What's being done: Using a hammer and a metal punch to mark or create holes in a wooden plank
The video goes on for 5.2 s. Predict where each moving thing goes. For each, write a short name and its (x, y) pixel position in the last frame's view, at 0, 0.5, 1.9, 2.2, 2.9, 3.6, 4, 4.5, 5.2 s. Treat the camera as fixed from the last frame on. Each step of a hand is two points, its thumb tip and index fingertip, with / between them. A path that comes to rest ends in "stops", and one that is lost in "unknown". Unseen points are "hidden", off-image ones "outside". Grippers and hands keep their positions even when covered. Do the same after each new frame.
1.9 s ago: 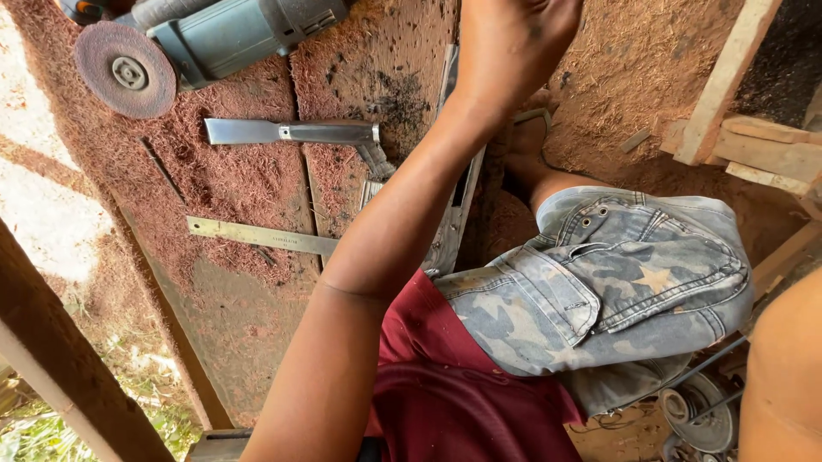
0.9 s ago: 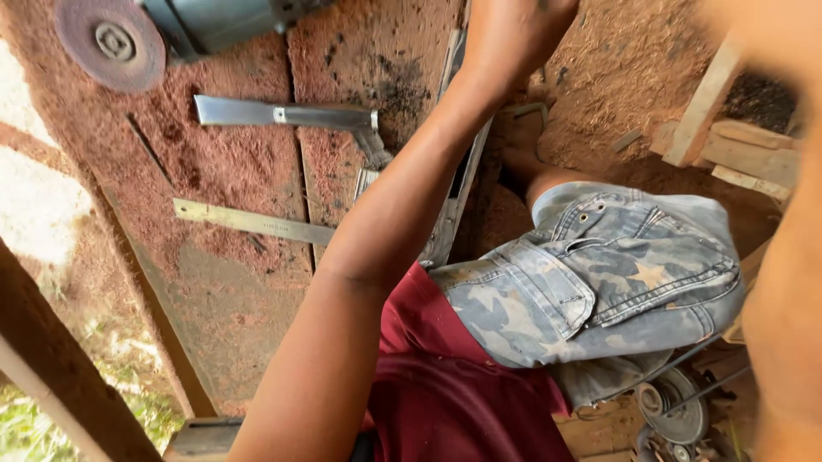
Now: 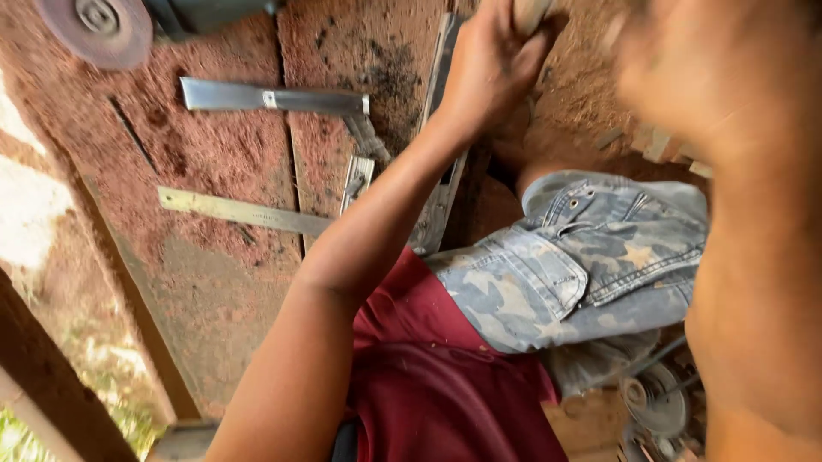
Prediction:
claw hammer with dark wooden handle: (649, 19) (665, 58) outside (538, 340) (598, 268) (686, 230) (685, 226) (723, 200) outside
narrow chisel with wooden handle: (529, 18) (502, 38) (473, 298) (459, 275) (471, 164) (450, 242) (457, 120) outside outside
left hand: (554, 40)/(528, 28) (486, 46)/(504, 40) (501, 308)/(467, 297) (480, 286)/(449, 274) (513, 195)/(494, 190) (468, 279)/(466, 240) (490, 140)/(502, 83) outside outside
right hand: (641, 36)/(635, 8) (634, 83)/(677, 8) outside (649, 337)/(665, 351) (571, 296)/(618, 263) (641, 274)/(725, 241) (646, 268)/(728, 239) (660, 237)/(749, 185) outside

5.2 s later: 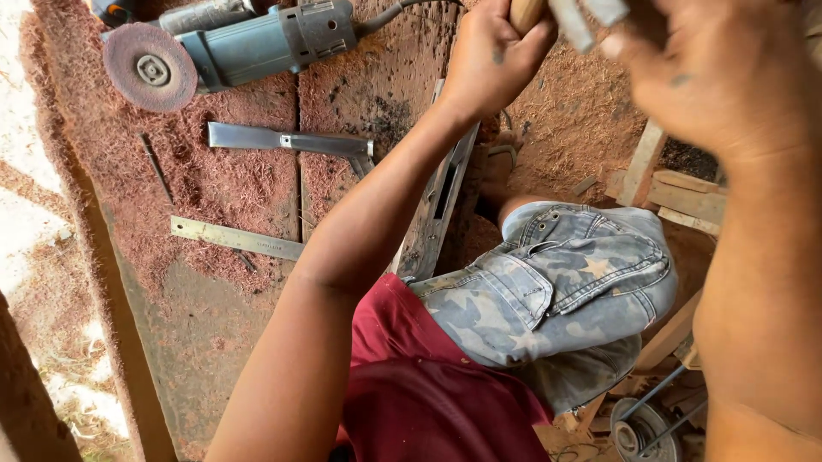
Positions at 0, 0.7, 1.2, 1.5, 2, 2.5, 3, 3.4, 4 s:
claw hammer with dark wooden handle: (616, 18) (622, 58) (626, 92) (629, 115) (682, 264) (701, 265) (699, 249) (695, 267) (689, 273)
narrow chisel with wooden handle: (524, 15) (516, 26) (513, 43) (491, 111) (531, 183) (535, 189) (530, 166) (528, 153) (247, 213)
left hand: (550, 27)/(534, 44) (530, 33)/(528, 50) (531, 46)/(522, 43) (483, 120)/(495, 109) (497, 122)/(503, 92) (554, 143)/(515, 143) outside (494, 123)/(499, 127) (291, 184)/(287, 178)
right hand: (638, 27)/(648, 15) (595, 57)/(609, 30) (584, 68)/(598, 23) (615, 156)/(647, 84) (649, 289)/(690, 254) (655, 293)/(704, 254) (654, 273)/(687, 245) (652, 288)/(703, 253) (650, 298)/(696, 265)

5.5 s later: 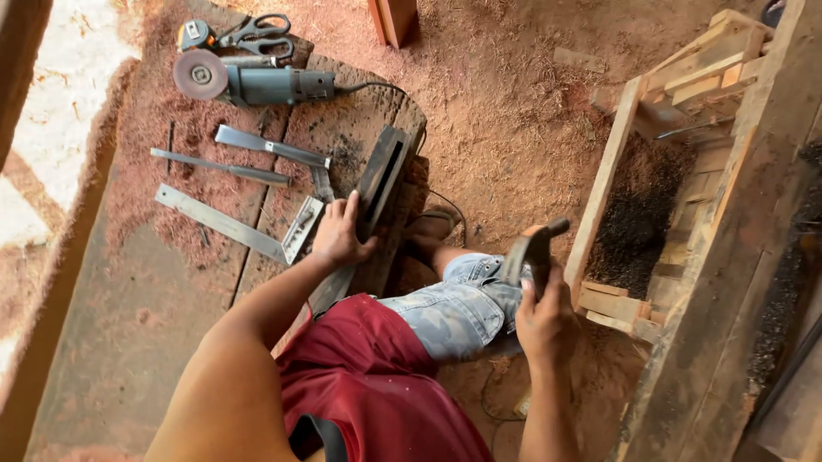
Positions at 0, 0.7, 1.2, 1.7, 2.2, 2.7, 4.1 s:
claw hammer with dark wooden handle: (538, 263) (556, 280) (545, 283) (538, 275) (534, 270) stops
dark wooden plank with slots: (353, 237) (313, 293) (301, 283) outside (232, 331) (262, 319) (309, 215)
left hand: (375, 241)/(355, 189) (318, 345)/(266, 311) (315, 328)/(278, 309) outside (188, 339)/(223, 348) (239, 309)/(274, 315) (320, 250)/(282, 218)
right hand: (527, 280)/(551, 261) (536, 272)/(551, 243) (525, 269)/(541, 242) (521, 268)/(532, 243) (510, 260)/(524, 232) (509, 260)/(521, 231) (511, 256)/(531, 231)

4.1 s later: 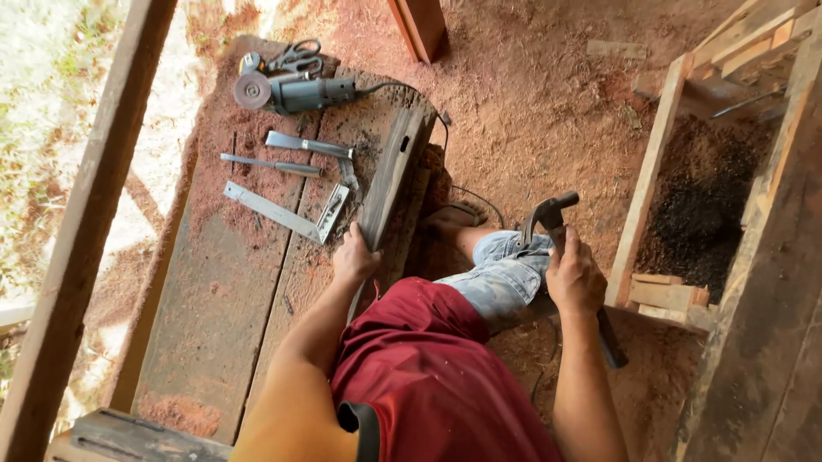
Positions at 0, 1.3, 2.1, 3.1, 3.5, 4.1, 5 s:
claw hammer with dark wooden handle: (573, 263) (500, 268) (524, 306) (498, 235) (527, 227) (564, 200) (550, 279)
narrow chisel with wooden handle: (271, 164) (271, 164) (271, 164) (271, 164) (271, 164) (271, 164) (393, 45)
dark wooden plank with slots: (376, 218) (386, 155) stops
left hand: (383, 249)/(355, 221) (422, 222)/(399, 191) (416, 213)/(393, 184) (413, 218)/(390, 183) (433, 209)/(421, 177) (340, 182)/(344, 166) (434, 87)/(440, 61)
right hand: (553, 250)/(570, 224) (490, 243)/(501, 214) (517, 276)/(534, 259) (490, 211)/(505, 195) (518, 199)/(522, 198) (549, 200)/(562, 179) (534, 275)/(538, 278)

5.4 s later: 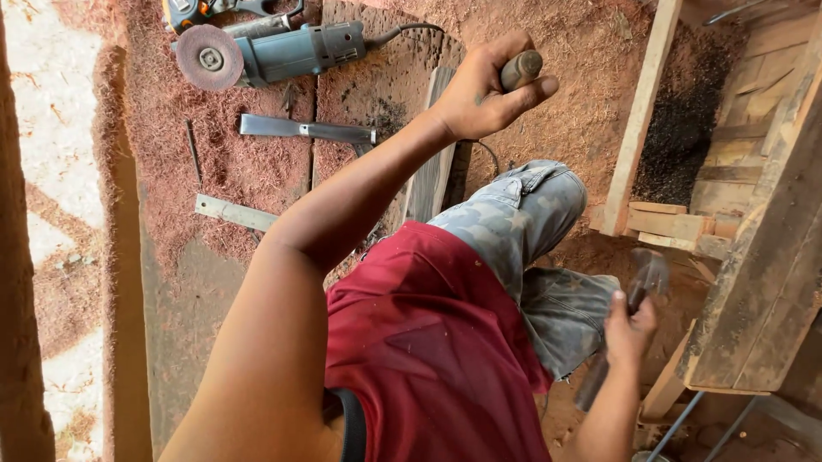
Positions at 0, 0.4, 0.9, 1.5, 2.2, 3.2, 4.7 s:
claw hammer with dark wooden handle: (629, 311) (625, 315) (626, 318) (630, 313) (631, 314) (636, 314) (530, 142)
narrow chisel with wooden handle: (516, 73) (484, 75) (490, 88) (501, 38) (511, 78) (497, 62) (498, 91)
left hand: (552, 86)/(523, 82) (529, 82)/(504, 79) (528, 71)/(502, 73) (538, 46)/(527, 47) (554, 98)/(525, 93) (537, 80)/(512, 84) (527, 103)/(520, 92)
right hand: (621, 295)/(625, 294) (621, 292)/(620, 292) (623, 295)/(621, 295) (627, 296)/(627, 296) (627, 294)/(626, 294) (630, 293)/(633, 292) (536, 173)/(571, 120)

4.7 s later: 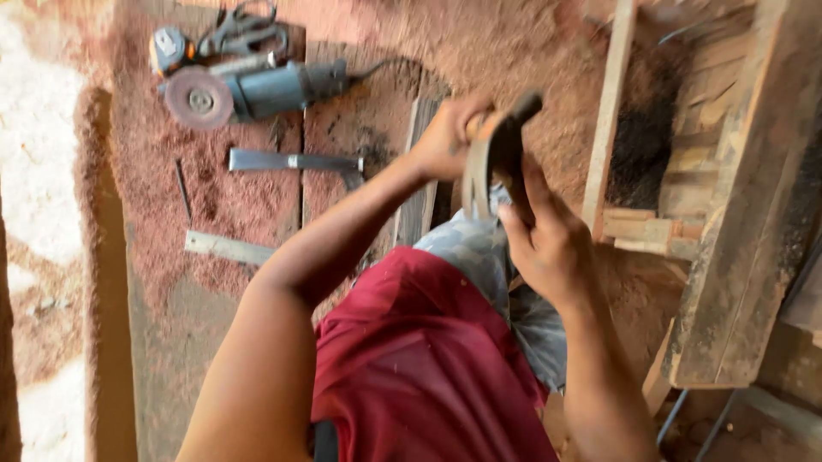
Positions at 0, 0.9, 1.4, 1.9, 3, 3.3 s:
claw hammer with dark wooden handle: (506, 167) (567, 289) (577, 290) (591, 300) (600, 311) (602, 311)
narrow chisel with wooden handle: (475, 126) (434, 49) (414, 70) (440, 65) (440, 87) (406, 89)
left hand: (501, 129)/(493, 120) (462, 51)/(459, 13) (450, 68)/(437, 54) (474, 67)/(458, 69) (479, 87)/(451, 100) (428, 53)/(421, 74)
right hand: (513, 194)/(542, 147) (555, 288)/(576, 274) (564, 291)/(567, 281) (572, 295)/(577, 297) (583, 303)/(589, 296) (584, 303)/(592, 296)

